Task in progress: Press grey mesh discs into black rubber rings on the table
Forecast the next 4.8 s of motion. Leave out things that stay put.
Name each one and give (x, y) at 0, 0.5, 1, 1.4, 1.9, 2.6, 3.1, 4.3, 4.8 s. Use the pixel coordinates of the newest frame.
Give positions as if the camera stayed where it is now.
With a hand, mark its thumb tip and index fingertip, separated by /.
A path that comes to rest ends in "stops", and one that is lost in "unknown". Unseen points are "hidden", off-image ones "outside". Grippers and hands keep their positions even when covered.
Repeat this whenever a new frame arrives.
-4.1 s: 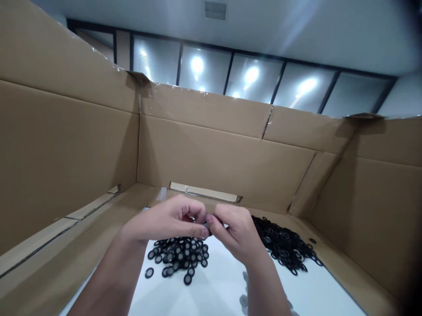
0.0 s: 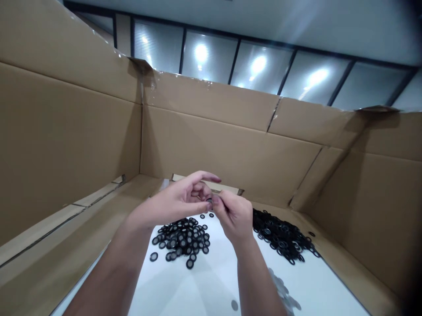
black rubber ring with grey mesh disc: (211, 203) (225, 205) (212, 217) (209, 205) (224, 200) (204, 216) (223, 197) (225, 196) (219, 216)
left hand: (216, 205)/(223, 183) (228, 206)/(230, 180) (214, 218)/(224, 185) (214, 209)/(224, 186) (230, 202)/(231, 177) (208, 219)/(220, 186) (227, 198)/(227, 171) (227, 197)/(226, 174) (221, 216)/(229, 187)
right hand: (215, 198)/(221, 216) (229, 194)/(231, 214) (214, 209)/(229, 228) (213, 200)/(221, 221) (232, 193)/(232, 215) (207, 209)/(222, 226) (231, 193)/(229, 211) (233, 192)/(227, 209) (224, 208)/(226, 226)

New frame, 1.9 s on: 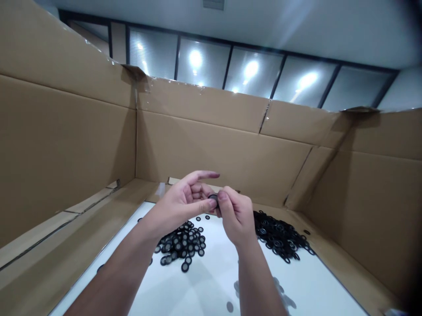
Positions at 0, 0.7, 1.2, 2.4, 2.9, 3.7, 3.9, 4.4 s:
black rubber ring with grey mesh disc: (214, 200) (194, 216) (212, 197) (214, 196) (208, 216) (211, 206) (207, 206) (202, 206)
left hand: (218, 201)/(220, 177) (198, 218)/(211, 186) (215, 197)/(216, 171) (215, 196)/(215, 174) (209, 215)/(217, 187) (211, 208)/(219, 183) (211, 208)/(218, 188) (207, 208)/(214, 185)
right hand: (221, 193)/(221, 214) (197, 209)/(212, 225) (220, 192)/(218, 211) (222, 192)/(217, 208) (212, 208)/(215, 225) (214, 200)/(217, 214) (212, 200)/(215, 218) (207, 201)/(213, 219)

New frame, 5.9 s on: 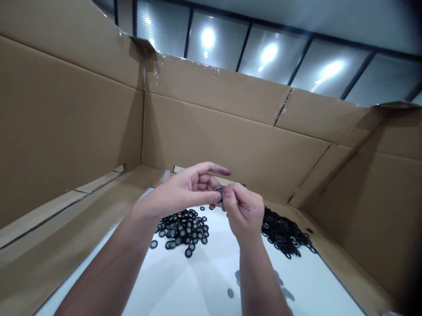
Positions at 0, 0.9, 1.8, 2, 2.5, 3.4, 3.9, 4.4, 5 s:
black rubber ring with grey mesh disc: (220, 194) (220, 199) (217, 199) (208, 203) (230, 185) (217, 201) (219, 226) (212, 290) (230, 215)
left hand: (225, 198)/(232, 177) (224, 200)/(228, 180) (222, 200)/(229, 174) (211, 203)/(226, 176) (236, 189)/(232, 190) (222, 201)/(209, 207) (226, 226)/(226, 210) (217, 291)/(218, 280) (227, 215)/(225, 212)
right hand: (224, 189)/(225, 208) (224, 192)/(230, 213) (222, 193)/(229, 213) (212, 199)/(224, 215) (238, 182)/(235, 204) (224, 195)/(235, 221) (226, 219)/(226, 244) (214, 304)/outside (231, 219)/(228, 219)

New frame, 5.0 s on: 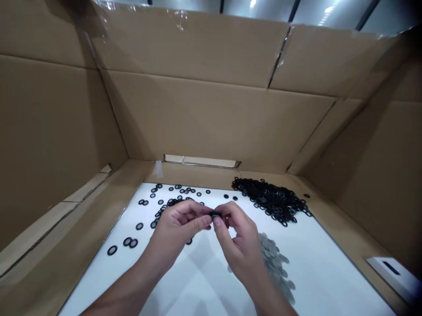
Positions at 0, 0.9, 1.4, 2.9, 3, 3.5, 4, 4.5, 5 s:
black rubber ring with grey mesh disc: (215, 215) (220, 181) (219, 185) (213, 194) (215, 193) (217, 196) (208, 206) (214, 190) (212, 199)
left hand: (211, 217)/(210, 212) (213, 181)/(213, 182) (213, 184)/(213, 186) (211, 200)/(210, 210) (213, 198)/(211, 205) (215, 196)/(210, 205) (209, 204)/(190, 208) (213, 188)/(213, 176) (214, 197)/(213, 177)
right hand: (217, 218)/(214, 219) (218, 180)/(218, 189) (221, 186)/(227, 197) (215, 191)/(221, 205) (218, 187)/(222, 201) (218, 189)/(226, 212) (215, 197)/(220, 216) (221, 185)/(223, 204) (213, 191)/(224, 212)

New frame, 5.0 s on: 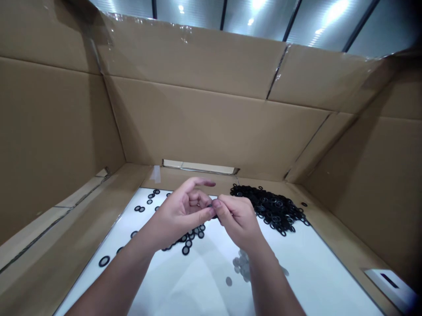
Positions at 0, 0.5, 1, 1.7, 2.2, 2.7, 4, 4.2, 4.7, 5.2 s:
black rubber ring with grey mesh disc: (214, 209) (203, 217) (213, 209) (215, 207) (212, 206) (208, 204) (210, 203) (211, 206) (210, 206) (211, 202)
left hand: (216, 207)/(214, 186) (205, 216)/(206, 197) (217, 208)/(214, 187) (220, 206)/(219, 182) (215, 205)/(213, 187) (212, 204)/(210, 182) (208, 203)/(207, 189) (208, 205)/(207, 190) (208, 204)/(206, 194) (209, 201)/(210, 187)
right hand: (214, 201)/(225, 223) (208, 209)/(218, 227) (218, 199)/(223, 216) (218, 196)/(225, 218) (217, 195)/(220, 216) (213, 195)/(221, 216) (212, 207)/(213, 207) (210, 209)/(215, 210) (210, 208)/(220, 216) (216, 198)/(216, 209)

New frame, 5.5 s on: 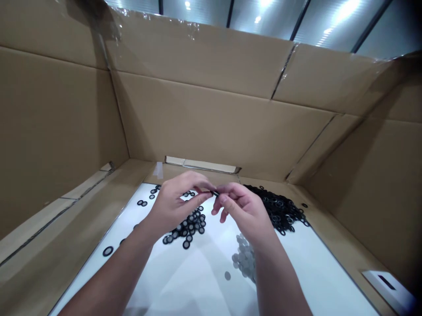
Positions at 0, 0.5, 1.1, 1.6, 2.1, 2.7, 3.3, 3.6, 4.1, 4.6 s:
black rubber ring with grey mesh disc: (216, 193) (213, 194) (217, 195) (209, 199) (211, 199) (209, 198) hidden hidden hidden hidden
black rubber ring: hidden hidden hidden hidden hidden hidden hidden (244, 194) (236, 185) (241, 188)
left hand: (209, 194)/(213, 190) (213, 195)/(210, 202) (212, 194)/(208, 205) (211, 196)/(211, 181) (212, 199)/(213, 184) (210, 197)/(212, 182) (184, 191)/(186, 192) (185, 189)/(186, 190) (194, 195)/(196, 196) (198, 199)/(200, 200)
right hand: (219, 195)/(216, 195) (218, 197)/(219, 198) (220, 193)/(222, 203) (213, 204)/(206, 195) (210, 206)/(207, 194) (215, 203)/(228, 186) (242, 196)/(244, 194) (241, 196)/(243, 191) (236, 186)/(237, 187) (242, 192)/(242, 192)

